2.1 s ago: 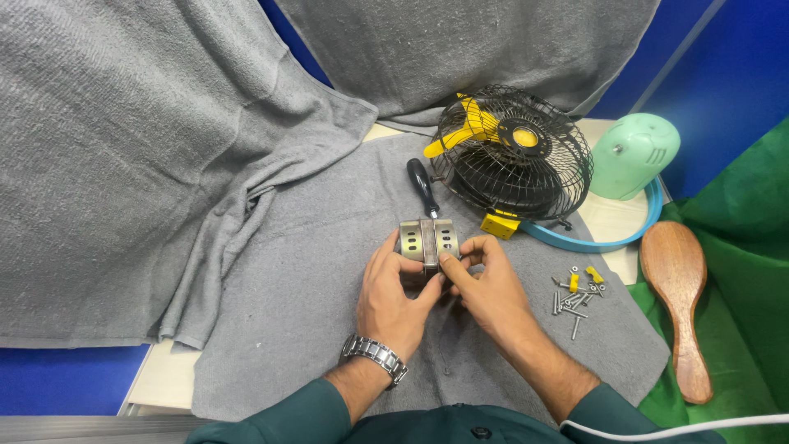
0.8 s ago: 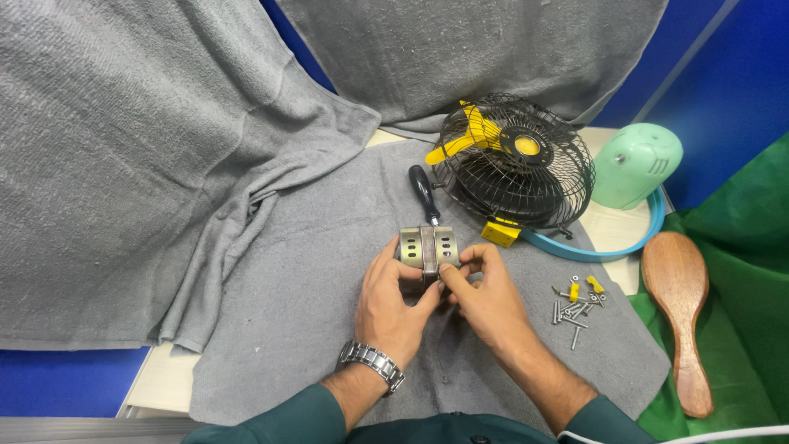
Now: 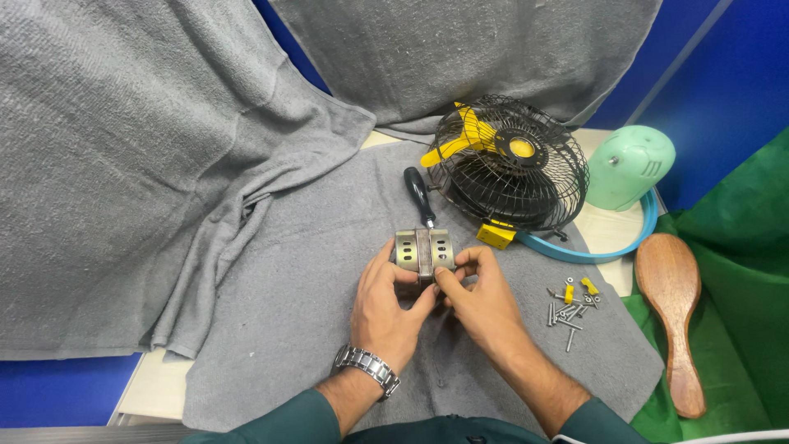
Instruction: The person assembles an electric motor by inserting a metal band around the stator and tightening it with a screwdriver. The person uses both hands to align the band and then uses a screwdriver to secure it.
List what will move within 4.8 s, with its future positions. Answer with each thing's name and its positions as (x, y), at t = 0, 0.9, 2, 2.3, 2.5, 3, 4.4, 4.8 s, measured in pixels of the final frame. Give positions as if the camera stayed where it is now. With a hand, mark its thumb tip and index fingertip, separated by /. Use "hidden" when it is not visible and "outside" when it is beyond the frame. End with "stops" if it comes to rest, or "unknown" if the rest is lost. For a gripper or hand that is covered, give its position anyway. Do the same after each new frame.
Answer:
right hand: (437, 271)/(455, 262) (437, 268)/(456, 264) (437, 270)/(458, 262) (437, 277)/(458, 264) (438, 284)/(442, 268) (436, 283)/(440, 272) (435, 272)/(440, 255) (434, 274)/(440, 257)

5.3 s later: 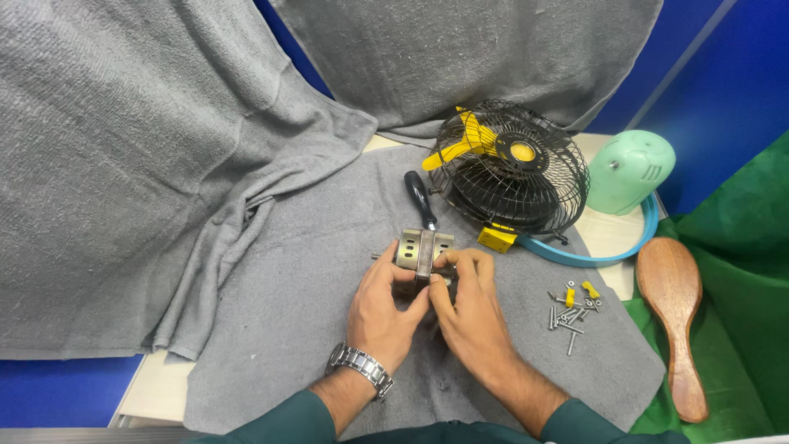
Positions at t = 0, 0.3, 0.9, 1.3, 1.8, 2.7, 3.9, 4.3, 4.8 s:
left hand: (429, 289)/(409, 279) (429, 289)/(408, 278) (426, 291)/(406, 276) (428, 290)/(406, 274) (426, 293)/(405, 276) (426, 293)/(410, 273) (424, 294)/(408, 273) (426, 294)/(407, 274) (428, 294)/(396, 242)

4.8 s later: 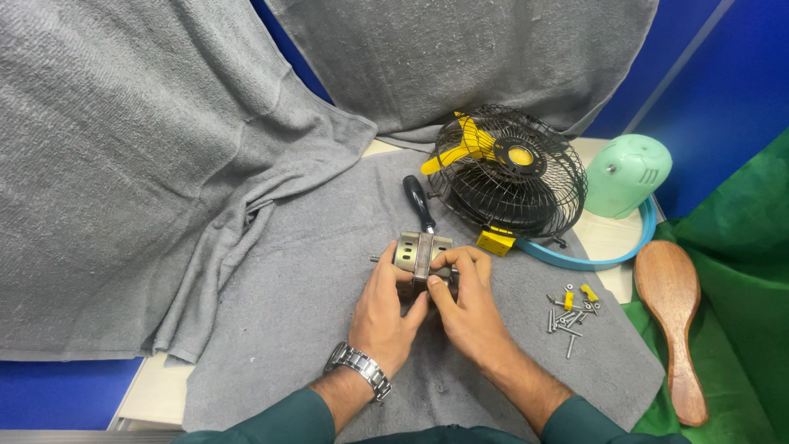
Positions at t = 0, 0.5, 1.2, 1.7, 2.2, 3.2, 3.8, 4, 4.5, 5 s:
left hand: (427, 296)/(395, 244) (425, 299)/(394, 244) (426, 299)/(407, 270) (426, 296)/(407, 276) (425, 298)/(406, 277) (424, 286)/(408, 278) stops

